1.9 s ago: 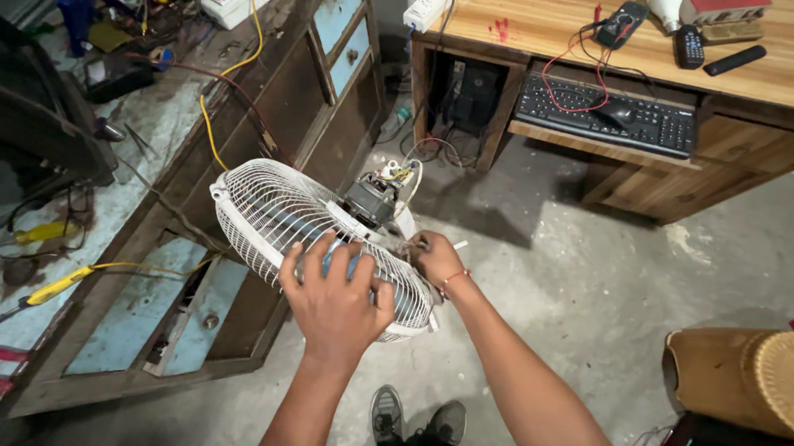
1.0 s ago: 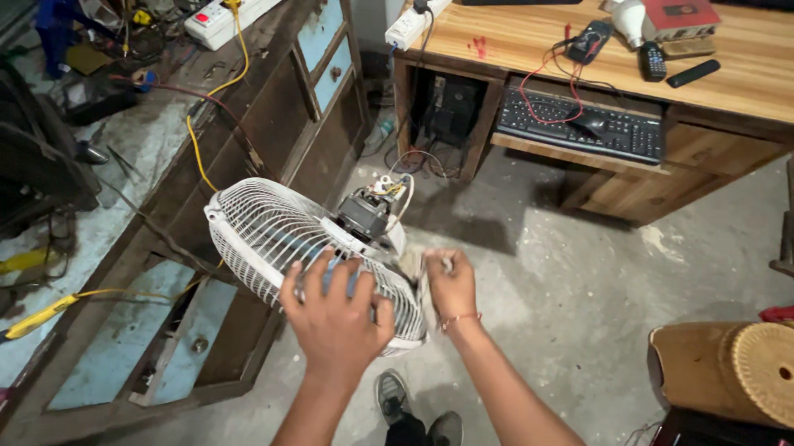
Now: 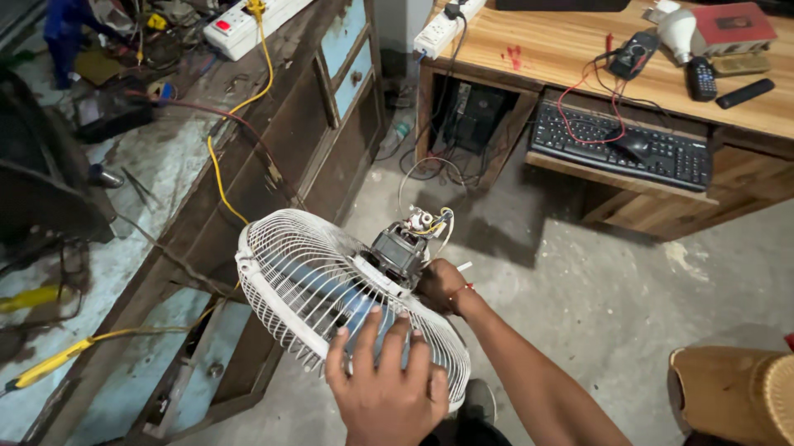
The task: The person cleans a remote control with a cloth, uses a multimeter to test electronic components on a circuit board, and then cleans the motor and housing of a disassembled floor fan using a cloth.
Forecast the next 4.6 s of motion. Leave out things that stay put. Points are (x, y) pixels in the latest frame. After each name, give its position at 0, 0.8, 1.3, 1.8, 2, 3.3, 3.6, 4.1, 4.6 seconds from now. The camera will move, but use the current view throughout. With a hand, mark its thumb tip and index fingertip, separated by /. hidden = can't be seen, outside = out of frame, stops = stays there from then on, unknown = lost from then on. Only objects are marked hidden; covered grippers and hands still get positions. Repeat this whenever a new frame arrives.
white pedestal fan with blue blades: (357, 295) (390, 283) (394, 282) (395, 286) (391, 287) (375, 299) (379, 302) (378, 301) (378, 295)
dirty grey cloth: (427, 293) (436, 299) (430, 294) (438, 302) (434, 294) (392, 274) (403, 279) stops
left hand: (433, 359)/(416, 339) (423, 347)/(418, 327) (425, 332)/(421, 330) (430, 331)/(422, 331) (434, 333)/(427, 333) (447, 342)/(431, 335) (445, 345)/(432, 338) stops
right hand: (419, 285)/(420, 285) (435, 304)/(424, 288) (451, 305)/(430, 296) (432, 308)/(419, 304) (434, 303)/(421, 298) (414, 286)/(398, 270) (426, 297)/(413, 285) (434, 304)/(424, 296) (418, 297)/(406, 285)

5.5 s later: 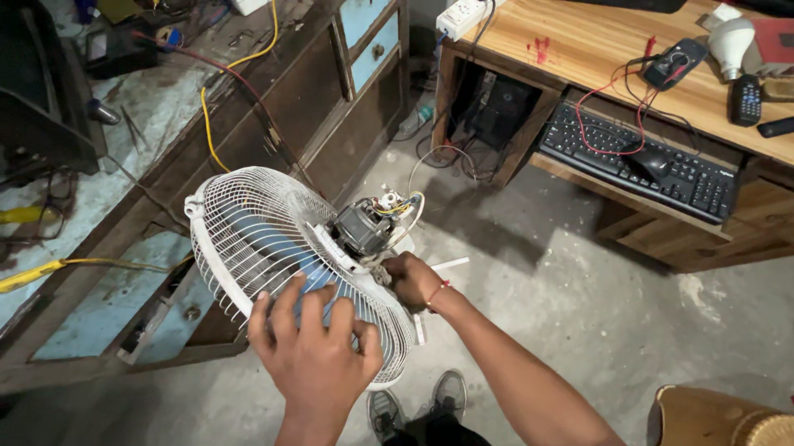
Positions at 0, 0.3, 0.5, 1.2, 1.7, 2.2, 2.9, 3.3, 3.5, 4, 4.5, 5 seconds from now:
white pedestal fan with blue blades: (309, 263) (307, 262) (305, 261) (315, 264) (315, 259) (312, 255) (317, 258) (311, 261) (311, 258) (307, 264) (308, 280) (308, 280)
dirty grey cloth: (383, 273) (384, 278) (384, 276) (389, 273) (418, 320) (424, 346) (390, 270) (410, 303) (415, 310) (408, 393) (389, 419) (343, 421)
left hand: (351, 317)/(342, 316) (348, 318)/(339, 317) (349, 316)/(340, 316) (352, 317)/(345, 313) (350, 312)/(344, 308) (350, 312)/(345, 313) (353, 313)/(347, 316) (348, 314)/(344, 318) (349, 313)/(343, 317) (349, 316)/(339, 313) (330, 419)/(315, 405) outside/(342, 426)
right hand: (396, 283)/(386, 281) (405, 296)/(378, 283) (407, 296)/(381, 283) (405, 289)/(399, 282) (429, 343)/(419, 331) (434, 343)/(410, 317) (395, 265)/(396, 258) (410, 300)/(417, 298) (416, 305)/(422, 305) (419, 379)/(421, 378) (407, 417)/(406, 402) (365, 437)/(372, 428)

